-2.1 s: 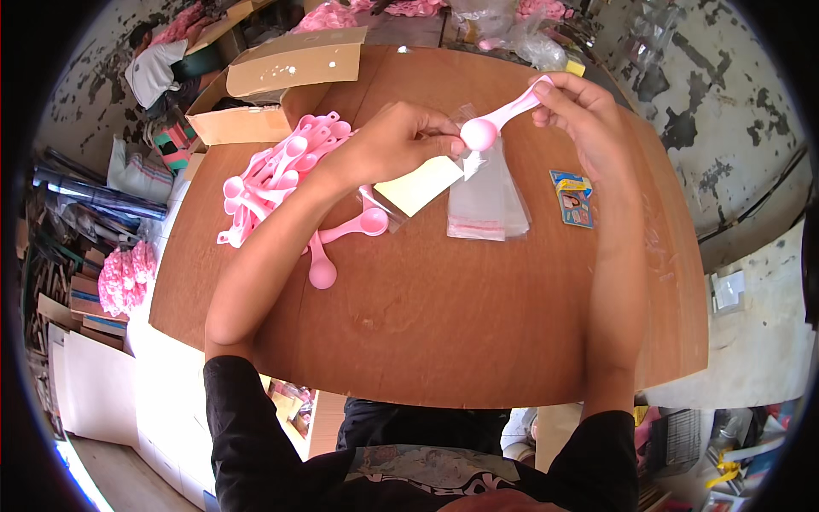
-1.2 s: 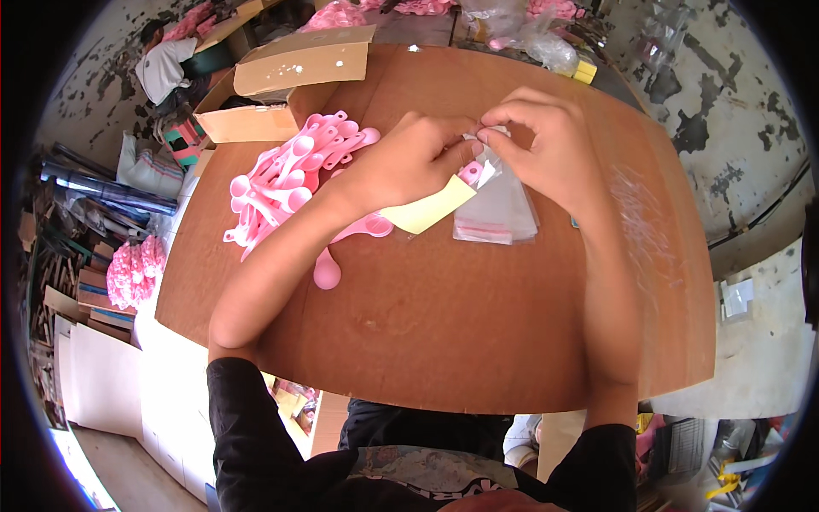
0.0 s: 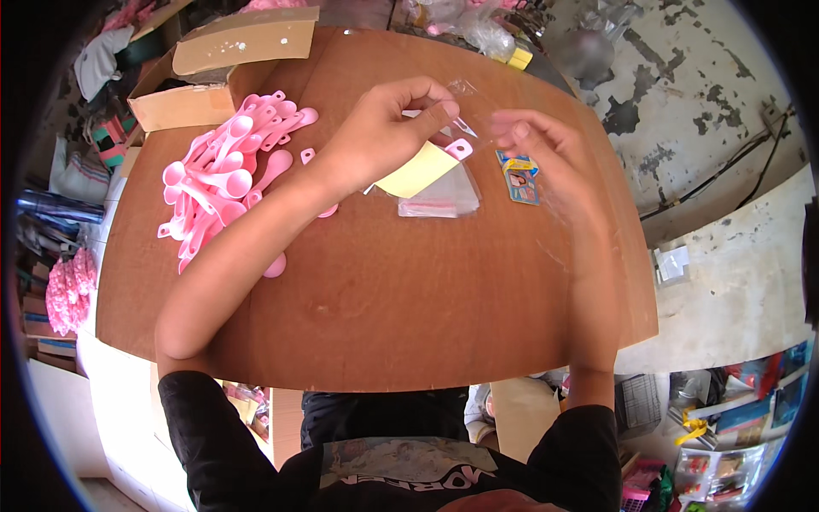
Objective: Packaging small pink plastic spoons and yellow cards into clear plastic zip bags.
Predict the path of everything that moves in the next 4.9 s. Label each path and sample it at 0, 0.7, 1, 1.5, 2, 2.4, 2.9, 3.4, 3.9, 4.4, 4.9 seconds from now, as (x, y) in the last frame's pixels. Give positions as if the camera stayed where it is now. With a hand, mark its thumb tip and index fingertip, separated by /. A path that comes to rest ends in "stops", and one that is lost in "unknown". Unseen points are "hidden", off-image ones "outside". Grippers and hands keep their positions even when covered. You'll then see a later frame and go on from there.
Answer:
pink plastic spoon: (453, 152) (455, 130) (459, 142) (476, 122) (454, 120) (456, 124) (458, 122) (463, 121) hidden hidden hidden
yellow-backed card: (417, 172) (416, 150) (422, 163) (448, 144) (427, 155) (432, 161) (430, 160) (433, 162) (430, 160) (320, 156) hidden
clear plastic bag: (430, 151) (428, 135) (437, 144) (453, 125) (434, 134) (436, 149) (433, 151) (432, 160) (430, 159) (325, 153) hidden
left hand: (455, 108)/(455, 119) (449, 84)/(452, 89) (453, 98)/(457, 103) (465, 137)/(450, 72) (455, 134)/(449, 96) (442, 104)/(448, 111) (436, 109)/(442, 108) (416, 112)/(439, 111) (429, 118)/(431, 117) (273, 133)/(289, 81) (210, 434)/(202, 415)
right hand: (505, 126)/(496, 123) (596, 164)/(591, 169) (527, 142)/(518, 125) (490, 71)/(481, 70) (469, 116)/(455, 110) (476, 118)/(464, 114) (472, 123)/(465, 114) (481, 133)/(470, 124) (476, 130)/(466, 124) (473, 141)/(476, 98) (470, 155)/(459, 142)

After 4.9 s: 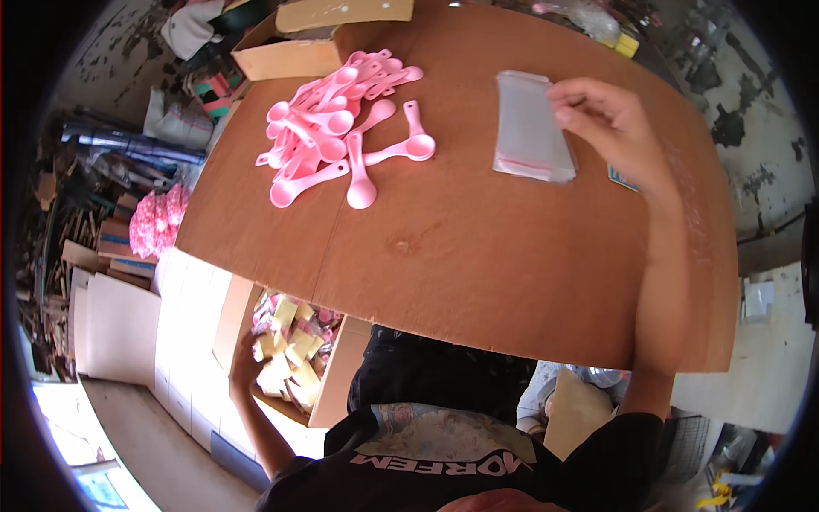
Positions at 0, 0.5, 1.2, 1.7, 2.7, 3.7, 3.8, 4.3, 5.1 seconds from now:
yellow-backed card: (622, 178) (622, 178) (622, 178) (616, 155) (570, 136) (515, 156) (514, 154) (505, 138) (486, 152)
clear plastic bag: (531, 125) (532, 132) (537, 110) (505, 116) (532, 129) (526, 152) (526, 149) (520, 134) (508, 142)
left hand: (265, 357)/(263, 338) (417, 252)/(440, 234) (541, 123)/(550, 89) (533, 105)/(530, 81) (552, 154)/(560, 111) (552, 136)/(569, 93) (555, 129)/(572, 88) (554, 87)/(557, 89) (552, 97)/(557, 96)
right hand: (560, 113)/(550, 100) (541, 152)/(541, 145) (581, 114)/(578, 111) (627, 186)/(627, 174) (608, 127)/(603, 124) (567, 150)/(549, 138) (563, 145)/(547, 136) (553, 128)/(546, 119) (534, 145)/(531, 135)

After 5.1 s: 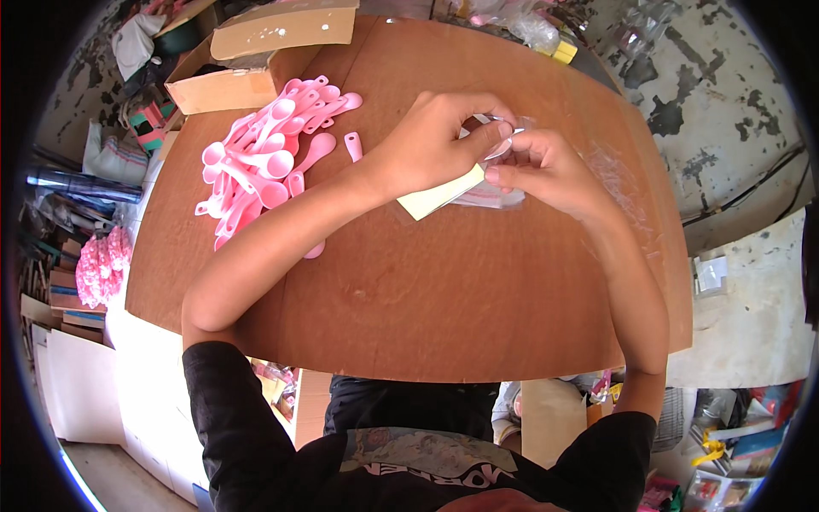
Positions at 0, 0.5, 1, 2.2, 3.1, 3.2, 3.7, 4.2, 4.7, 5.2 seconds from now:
pink plastic spoon: hidden (344, 190) (316, 199) (507, 107) (504, 171) (502, 179) (507, 172) (497, 127) (500, 132) (498, 125)
yellow-backed card: (440, 192) (388, 146) (339, 114) (461, 181) (479, 214) (471, 218) (481, 193) (478, 165) (478, 166) (480, 148)
clear plastic bag: (461, 177) (411, 127) (375, 84) (460, 167) (483, 194) (478, 198) (493, 175) (485, 134) (484, 137) (482, 128)
left hand: (506, 127)/(509, 124) (439, 105)/(461, 53) (385, 60)/(411, 12) (484, 148)/(489, 95) (508, 147)/(502, 158) (505, 154)/(500, 163) (507, 140)/(511, 147) (481, 75)/(498, 84) (484, 77)/(490, 93) (478, 73)/(486, 85)
right hand: (487, 177)/(481, 165) (478, 106)/(476, 97) (336, 193)/(336, 187) (509, 99)/(531, 70) (528, 132)/(523, 118) (527, 140)/(523, 126) (540, 123)/(539, 126) (626, 162)/(625, 162) (676, 154)/(664, 155) (596, 134)/(590, 123)

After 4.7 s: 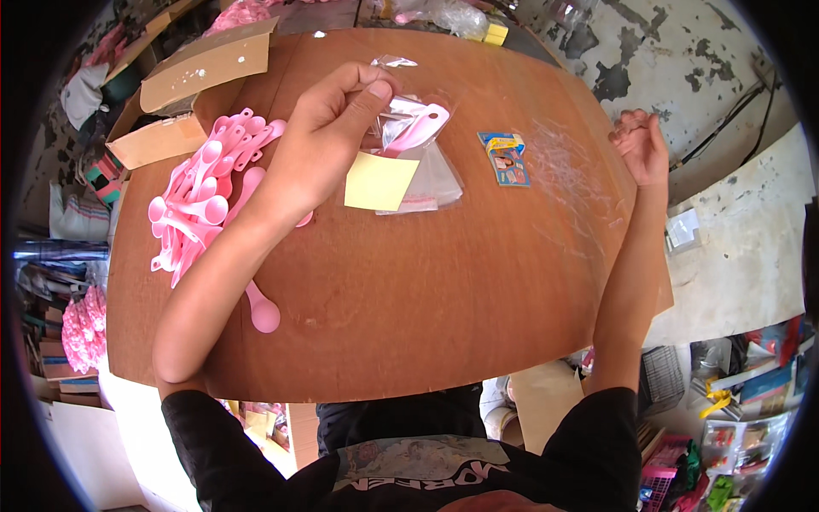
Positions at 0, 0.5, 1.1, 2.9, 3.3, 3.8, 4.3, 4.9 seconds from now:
pink plastic spoon: (408, 137) (403, 132) (411, 133) (419, 102) (412, 92) (403, 84) (401, 87) (398, 81)
yellow-backed card: (380, 182) (374, 174) (378, 172) (401, 153) (395, 140) (380, 138) (372, 141) (367, 143)
clear plastic bag: (395, 145) (389, 136) (393, 137) (399, 114) (394, 107) (381, 116) (373, 128) (368, 129)
left hand: (383, 83)/(396, 96) (374, 81)/(390, 90) (382, 83)/(399, 92) (414, 141)/(407, 90) (365, 78)/(375, 73) (352, 62)/(361, 52) (337, 72)/(356, 61) (340, 76)/(352, 70)
right hand: (622, 116)/(609, 119) (536, 110)/(528, 101) (549, 88)/(542, 90) (420, 65)/(415, 67) (423, 68)/(409, 71) (422, 70)/(409, 61) (429, 81)/(412, 72) (408, 96)/(404, 78)

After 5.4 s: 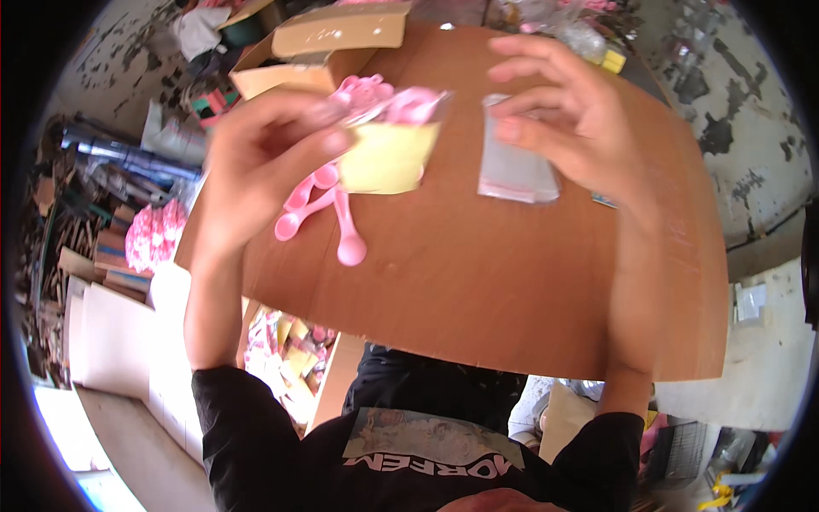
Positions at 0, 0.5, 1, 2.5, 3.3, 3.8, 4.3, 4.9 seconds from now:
yellow-backed card: (593, 176) (593, 176) (593, 176) (597, 172) (565, 74) (529, 107) (498, 131) (488, 127)
clear plastic bag: (516, 156) (516, 156) (516, 156) (510, 128) (518, 121) (507, 118) (501, 121) (494, 113)
left hand: (331, 144)/(329, 116) (240, 359)/(231, 350) outside (510, 119)/(512, 97) (513, 122)/(516, 97) (518, 123)/(517, 93) (522, 103)/(523, 75) (514, 81)/(518, 65)
right hand: (505, 127)/(500, 62) (553, 132)/(532, 96) (539, 138)/(525, 118) (605, 202)/(601, 183) (609, 65)/(607, 59) (558, 89)/(559, 83) (531, 107)/(525, 103) (518, 95)/(517, 93)

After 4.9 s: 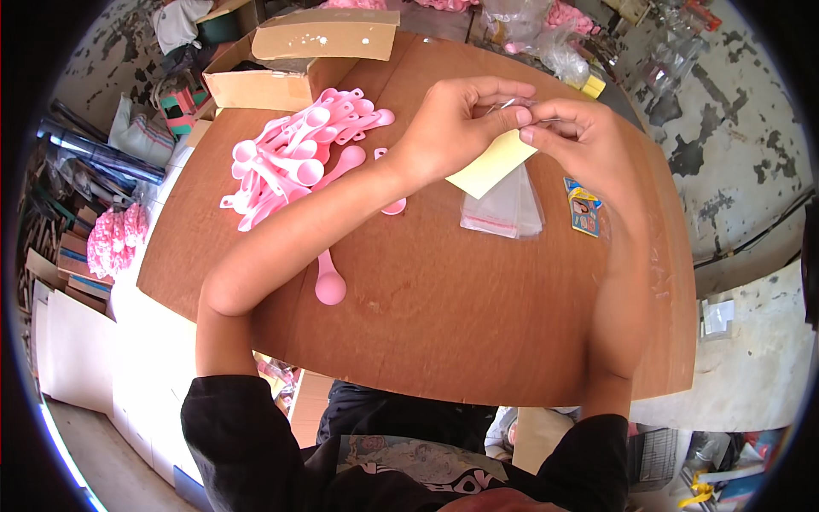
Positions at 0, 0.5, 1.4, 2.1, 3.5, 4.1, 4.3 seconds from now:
pink plastic spoon: (389, 192) (389, 192) (402, 182) (558, 109) (573, 116) (551, 278) (531, 329)
yellow-backed card: (493, 164) (465, 188) (394, 113) (462, 185) (550, 150) (547, 320) (521, 356)
clear plastic bag: (499, 148) (489, 173) (434, 76) (496, 148) (552, 126) (542, 264) (517, 300)
left hand: (526, 117)/(527, 98) (536, 137)/(542, 117) (447, 86)/(438, 54) (508, 172)/(511, 139) (536, 105)/(520, 69) (542, 192)/(547, 195) (531, 243)/(535, 246)
right hand: (526, 132)/(524, 128) (510, 180)/(502, 171) (397, 172)/(401, 163) (568, 95)/(568, 69) (592, 91)/(590, 76) (579, 206)/(572, 183) (558, 249)/(561, 234)

